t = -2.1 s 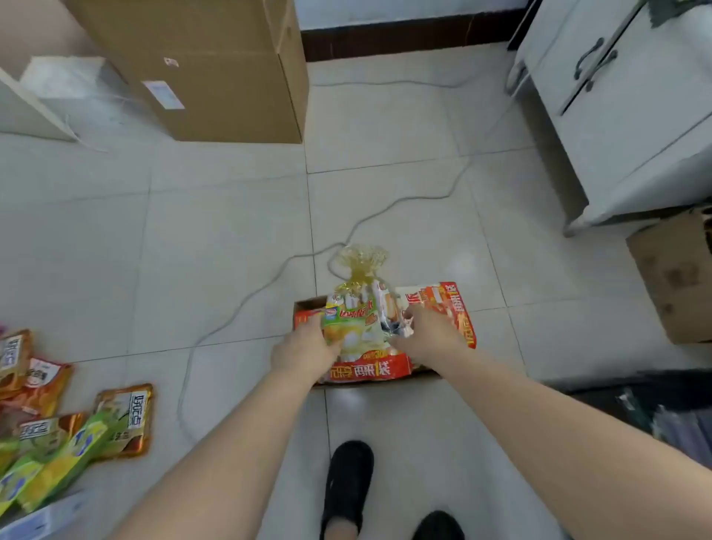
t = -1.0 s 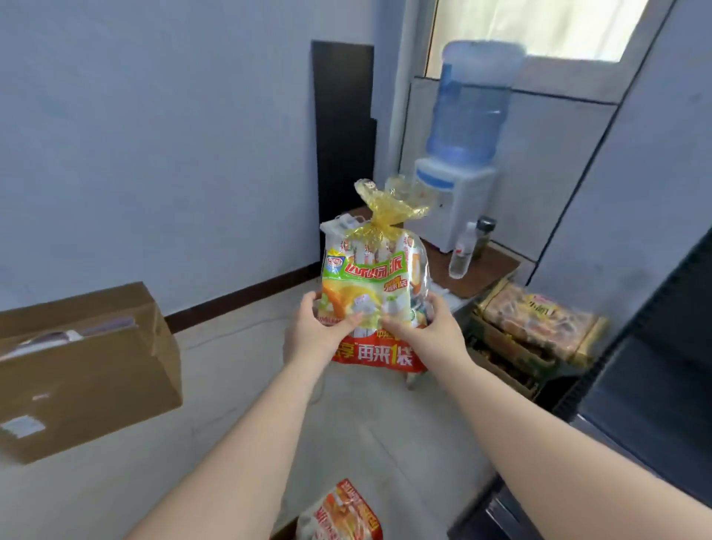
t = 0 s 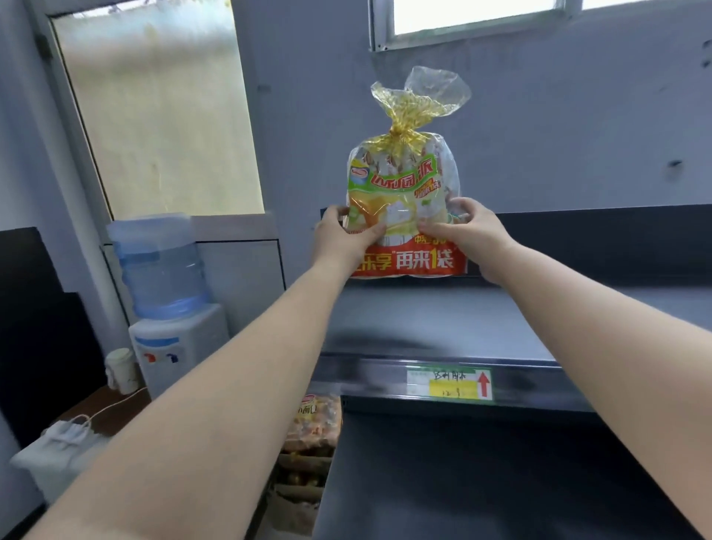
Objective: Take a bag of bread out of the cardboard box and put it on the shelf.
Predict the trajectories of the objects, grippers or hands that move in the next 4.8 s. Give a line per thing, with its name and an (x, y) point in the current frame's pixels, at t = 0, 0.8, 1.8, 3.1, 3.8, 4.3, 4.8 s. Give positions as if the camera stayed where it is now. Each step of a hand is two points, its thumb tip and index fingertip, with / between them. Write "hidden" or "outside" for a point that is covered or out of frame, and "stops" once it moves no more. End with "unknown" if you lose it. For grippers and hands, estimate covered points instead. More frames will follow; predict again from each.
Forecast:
green-label bread bag with gold top: (405, 200) (437, 229) hidden hidden hidden hidden hidden
left hand: (386, 221)/(352, 210) (421, 246)/(404, 235) outside outside outside outside outside
right hand: (415, 220)/(440, 203) (450, 254)/(461, 239) outside outside outside outside outside

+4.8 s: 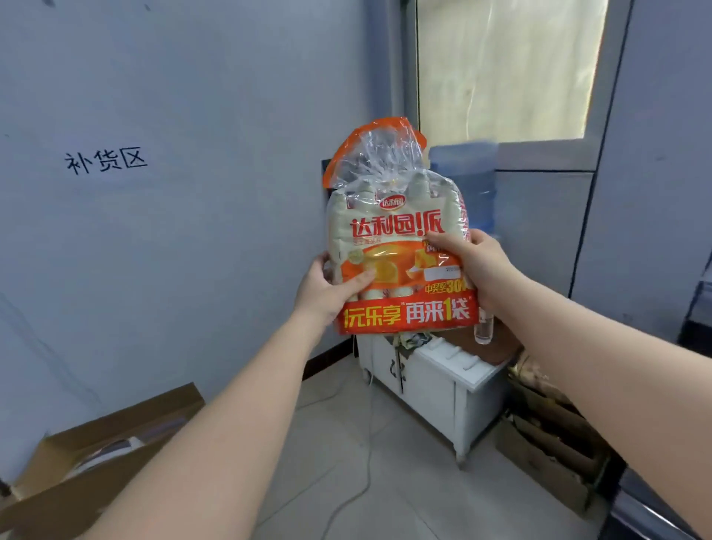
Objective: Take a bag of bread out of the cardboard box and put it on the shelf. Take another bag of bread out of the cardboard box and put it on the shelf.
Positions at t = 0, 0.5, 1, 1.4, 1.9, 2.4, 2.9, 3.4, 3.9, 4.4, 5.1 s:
orange and white bread bag: (400, 251) (518, 185) outside outside outside outside outside hidden hidden hidden hidden
left hand: (372, 267)/(340, 253) (468, 202)/(437, 189) outside outside outside outside outside (465, 357)/(459, 346) outside outside outside
right hand: (426, 232)/(439, 235) (577, 186)/(564, 202) outside outside outside outside outside (515, 374)/(525, 359) outside outside outside

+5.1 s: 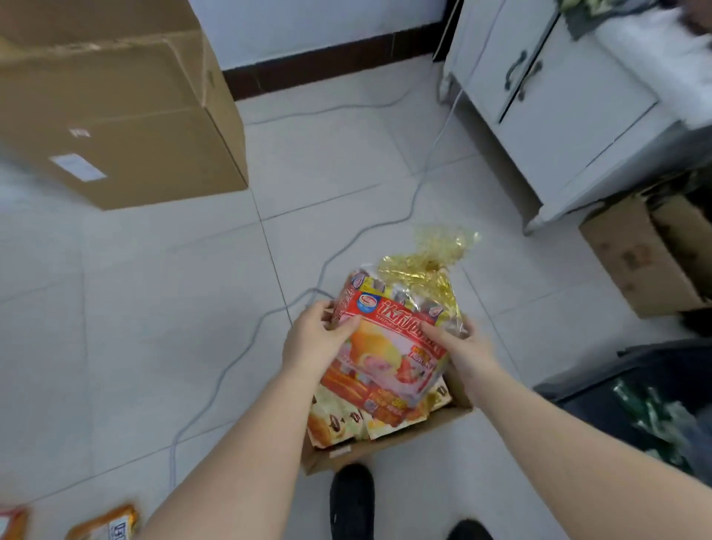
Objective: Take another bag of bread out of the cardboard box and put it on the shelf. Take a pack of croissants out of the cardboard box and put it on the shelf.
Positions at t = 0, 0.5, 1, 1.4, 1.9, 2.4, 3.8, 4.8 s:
pale yellow croissant pack: (395, 421) (395, 421) (395, 421) (395, 421) (395, 421) (395, 421) (395, 421) (390, 397)

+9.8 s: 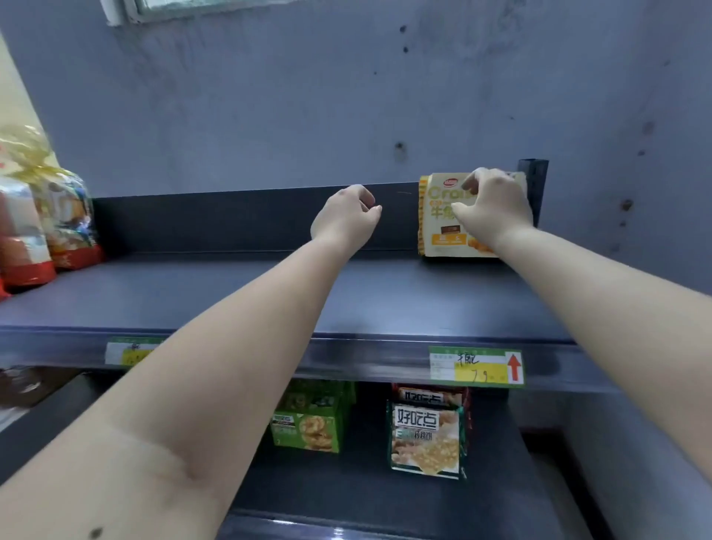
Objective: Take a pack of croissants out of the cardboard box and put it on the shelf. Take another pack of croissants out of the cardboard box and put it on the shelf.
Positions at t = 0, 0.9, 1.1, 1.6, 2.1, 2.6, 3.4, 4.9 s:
left hand: (375, 202)/(372, 200) outside unknown
right hand: (456, 200)/(465, 186) outside outside outside outside outside outside outside

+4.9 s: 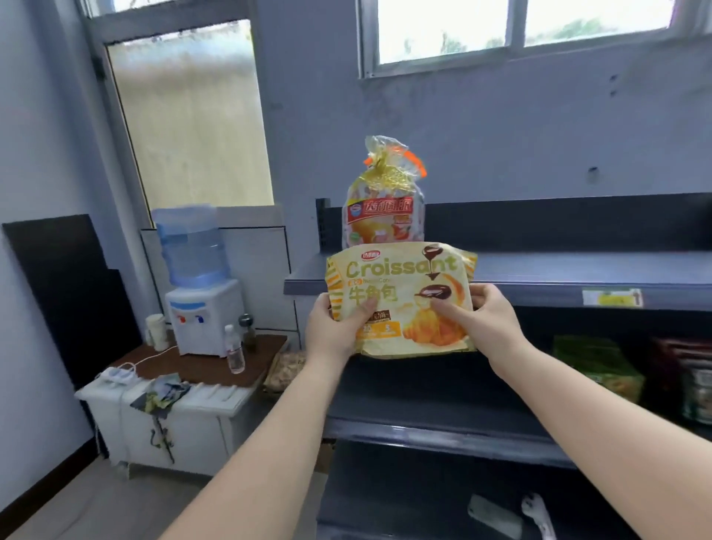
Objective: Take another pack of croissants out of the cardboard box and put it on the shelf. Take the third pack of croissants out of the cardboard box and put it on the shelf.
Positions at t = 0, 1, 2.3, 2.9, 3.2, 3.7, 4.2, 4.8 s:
pale yellow croissant pack: (403, 301) outside outside outside outside hidden hidden hidden
left hand: (376, 300)/(357, 294) outside outside outside (701, 239)/(669, 236) (479, 494)/(450, 490) outside outside
right hand: (428, 301)/(455, 288) outside outside outside outside (513, 455)/(500, 442) outside outside

